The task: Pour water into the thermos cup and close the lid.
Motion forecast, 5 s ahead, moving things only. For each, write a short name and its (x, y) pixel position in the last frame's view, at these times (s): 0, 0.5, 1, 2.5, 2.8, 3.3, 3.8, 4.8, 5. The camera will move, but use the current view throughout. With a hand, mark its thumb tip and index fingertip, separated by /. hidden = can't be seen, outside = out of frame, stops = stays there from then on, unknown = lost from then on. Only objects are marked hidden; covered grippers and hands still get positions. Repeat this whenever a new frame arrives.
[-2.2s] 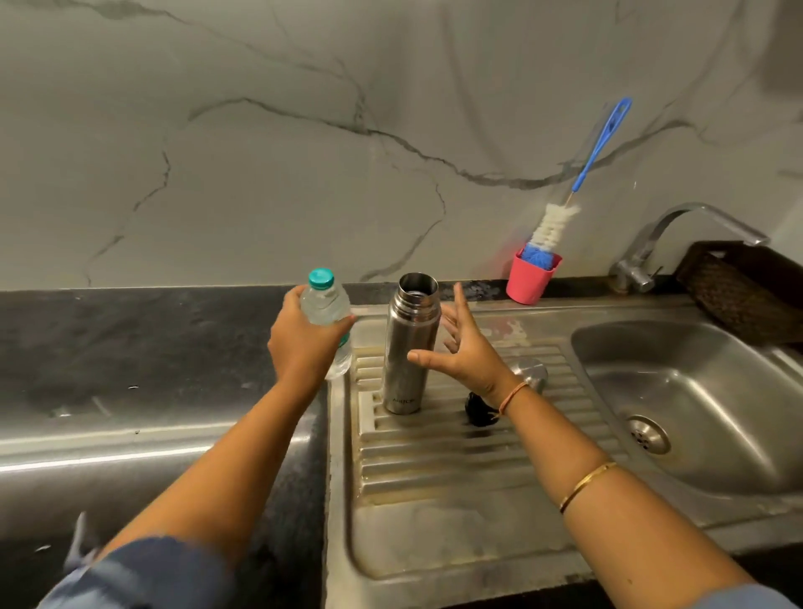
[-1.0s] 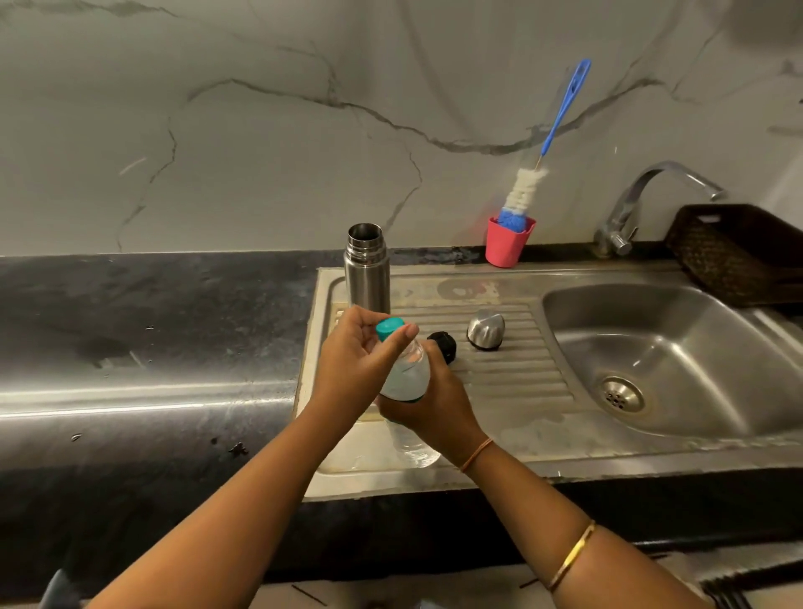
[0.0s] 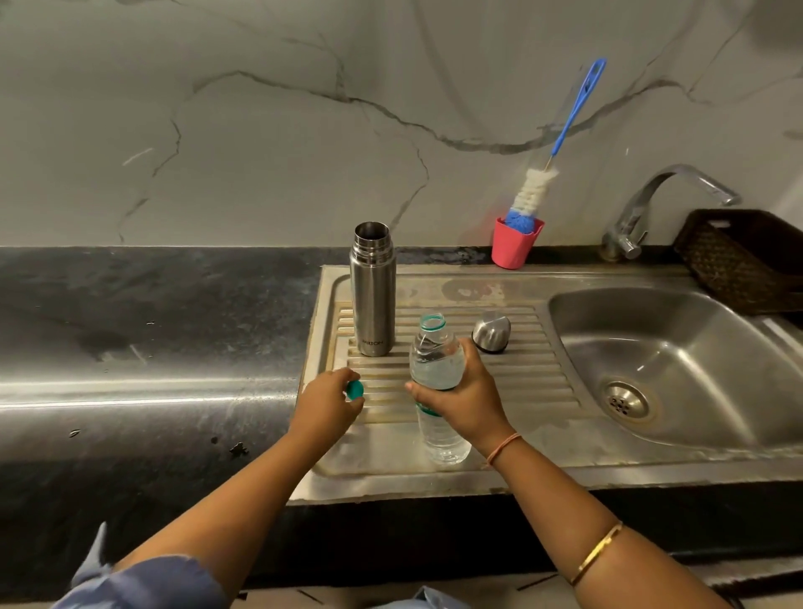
clear plastic water bottle: (439, 389) (442, 374) (458, 267) (456, 218) (456, 217) (462, 206) (469, 192) (471, 187) (471, 186)
left hand: (362, 393)/(357, 373) (372, 404)/(345, 354) (398, 260)/(343, 224) (397, 255)/(356, 227) stops
right hand: (407, 388)/(434, 351) (409, 369)/(436, 333) (424, 265)/(443, 227) (442, 240)/(443, 185) (445, 238)/(444, 182) (453, 225)/(446, 170) (459, 211)/(447, 154) (464, 204)/(448, 146) (461, 204)/(444, 145)

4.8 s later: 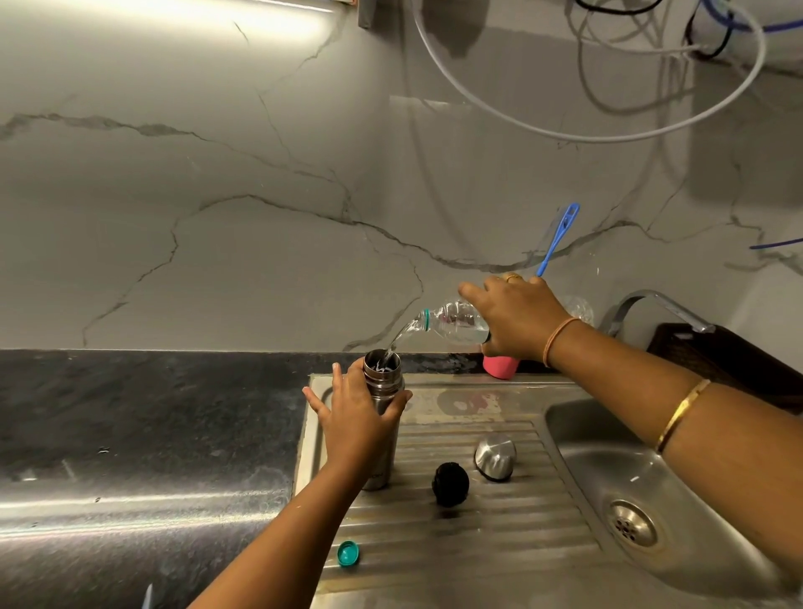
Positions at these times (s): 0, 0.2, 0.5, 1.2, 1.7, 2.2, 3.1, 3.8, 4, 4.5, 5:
clear plastic water bottle: (483, 321) (483, 321) (478, 324) (472, 327) (467, 327) (464, 324) (456, 289) (433, 268) (435, 264) (438, 283) (444, 263)
right hand: (477, 338)/(460, 283) (474, 337)/(456, 281) (472, 340)/(451, 286) (471, 339)/(444, 291) (463, 340)/(436, 294) (459, 332)/(430, 293) (451, 295)/(417, 298) (425, 304)/(405, 302) (424, 296)/(404, 296) (428, 319)/(409, 315) (426, 300)/(408, 297)

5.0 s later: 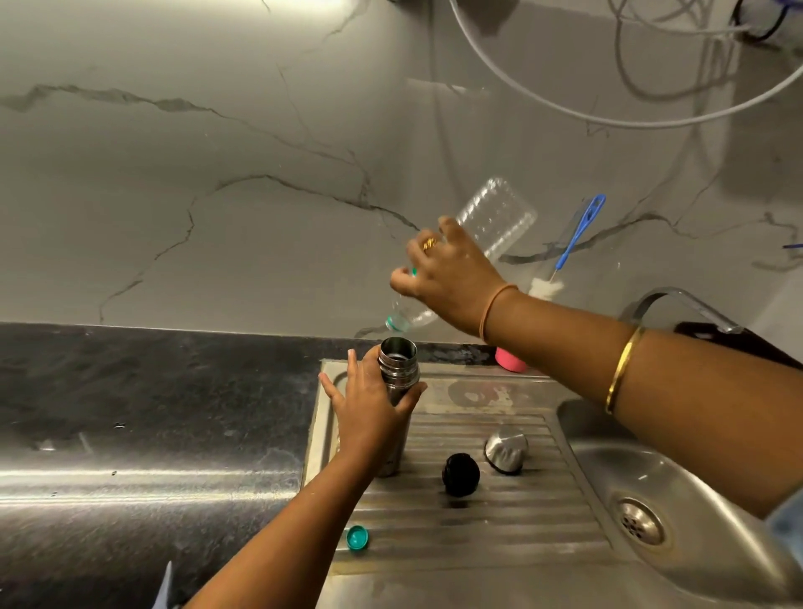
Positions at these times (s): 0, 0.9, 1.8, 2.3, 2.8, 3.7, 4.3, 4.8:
clear plastic water bottle: (467, 251) (496, 426) (462, 543) (405, 523) (385, 531) (360, 506) (345, 485) (317, 400)
teal bottle cap: (358, 537) (358, 537) (365, 502) (370, 474) (357, 462) (324, 442) (337, 410) (303, 348)
left hand: (422, 376)/(381, 338) (413, 402)/(344, 346) (375, 494)/(373, 480) (366, 460)/(364, 458) (365, 445)/(374, 441) (374, 414)/(375, 434) (347, 477)/(342, 416) (325, 396)/(305, 370)
right hand: (446, 289)/(428, 286) (447, 416)/(470, 366) (419, 544)/(453, 489) (375, 539)/(406, 476) (345, 527)/(390, 482) (326, 514)/(358, 435) (320, 483)/(364, 422) (363, 397)/(420, 361)

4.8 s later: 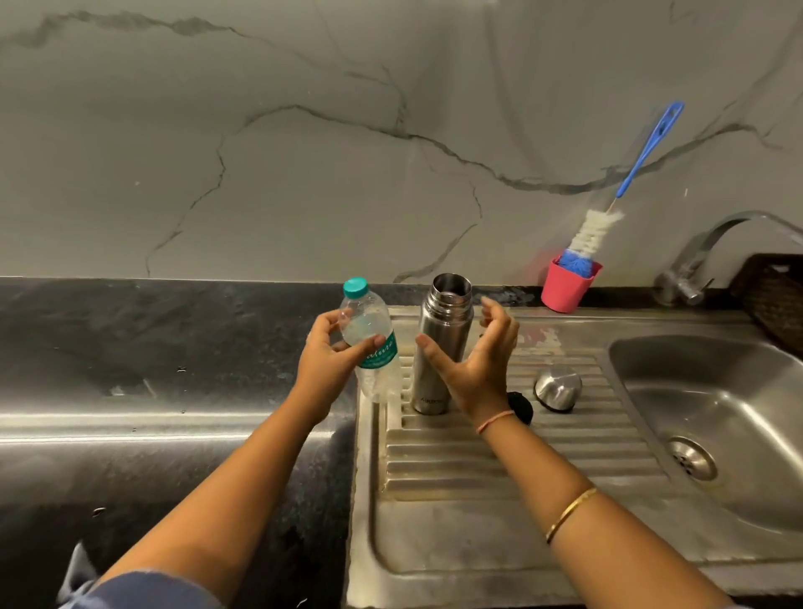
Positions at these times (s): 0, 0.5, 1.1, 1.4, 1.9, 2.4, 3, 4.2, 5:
clear plastic water bottle: (371, 342) (395, 298) stops
teal bottle cap: (355, 288) (391, 248) (404, 246) stops
black thermos stopper: (519, 407) (519, 407) (519, 407) (519, 407) (516, 410) (513, 414) (482, 261) (449, 288) (450, 282)
left hand: (377, 338)/(354, 314) (400, 294)/(384, 270) (409, 297)/(389, 266) (407, 304)/(377, 262) (418, 321)/(396, 306) (469, 347)/(424, 288) (470, 347)/(441, 306) (468, 340)/(440, 306) (467, 340)/(435, 303)
right hand: (419, 337)/(474, 300) (422, 316)/(450, 293) (420, 314)/(449, 290) (420, 314)/(449, 290) (440, 356)/(488, 303) (485, 430)/(526, 386) (468, 279)/(478, 236) (436, 319)/(432, 268) (427, 295)/(443, 275)

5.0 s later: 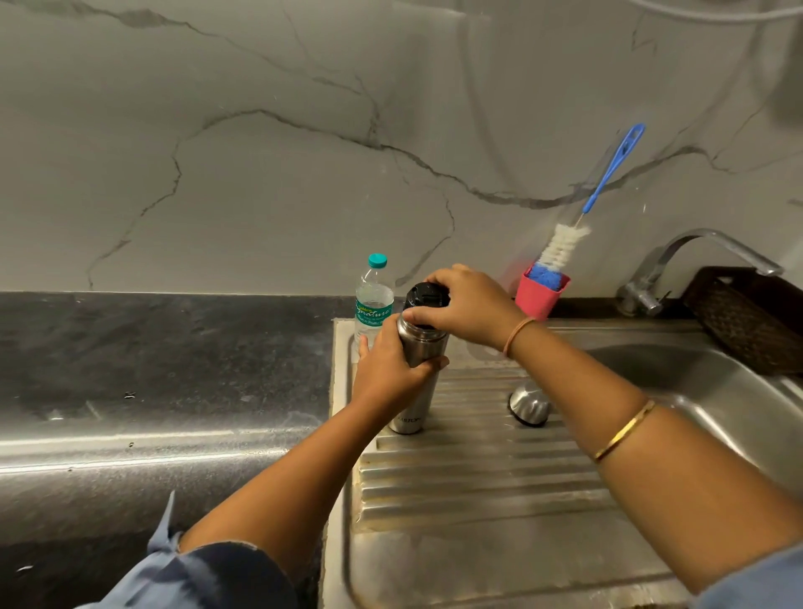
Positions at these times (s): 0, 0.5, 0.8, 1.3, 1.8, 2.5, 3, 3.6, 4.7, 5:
steel thermos cup lid: (529, 403) (529, 403) (529, 403) (529, 403) (529, 403) (529, 403) (528, 406) (482, 305) (423, 308) (423, 313)
left hand: (444, 356)/(411, 318) (444, 358)/(414, 323) (443, 358)/(414, 325) (448, 362)/(415, 324) (444, 362)/(415, 326) (438, 341)/(410, 315) (450, 367)/(414, 328) stops
right hand: (403, 312)/(419, 290) (410, 322)/(411, 286) (415, 330)/(412, 283) (411, 330)/(413, 280) (402, 322)/(419, 271) (403, 308)/(430, 284) (503, 380)/(513, 356) (472, 313)/(480, 280) (396, 317)/(441, 294) (417, 331)/(403, 292)

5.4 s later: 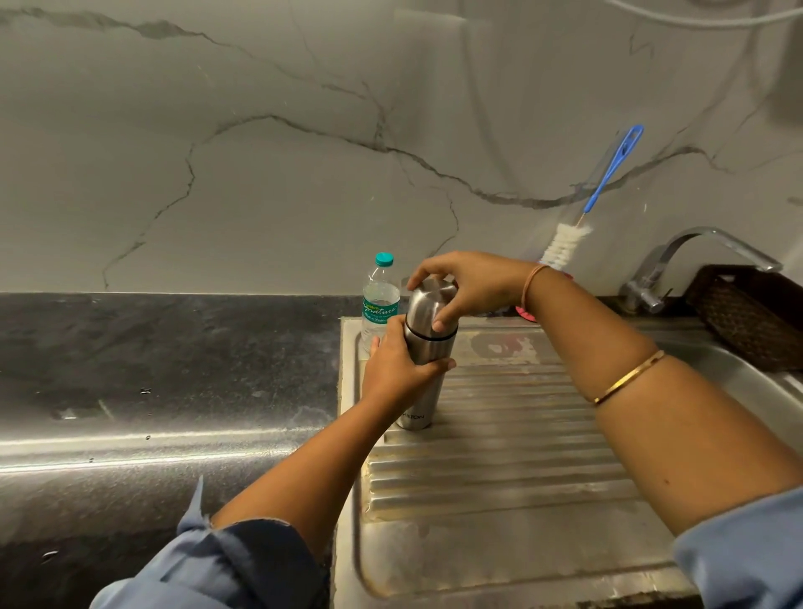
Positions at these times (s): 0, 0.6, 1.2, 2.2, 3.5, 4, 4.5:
steel thermos body: (424, 368) (424, 368) (423, 373) (426, 375) (501, 357) (524, 310) (514, 307)
steel thermos cup lid: (432, 306) (430, 308) (431, 307) (438, 308) (525, 290) (549, 253) (534, 250)
left hand: (453, 360)/(419, 326) (456, 359)/(421, 326) (451, 354)/(420, 316) (453, 361)/(425, 325) (514, 347)/(492, 316) (537, 308)/(514, 279) (520, 308)/(502, 277)
right hand: (429, 326)/(406, 288) (423, 328)/(415, 280) (408, 310)/(435, 274) (412, 321)/(438, 279) (490, 340)/(505, 299) (519, 296)/(528, 267) (506, 293)/(519, 265)

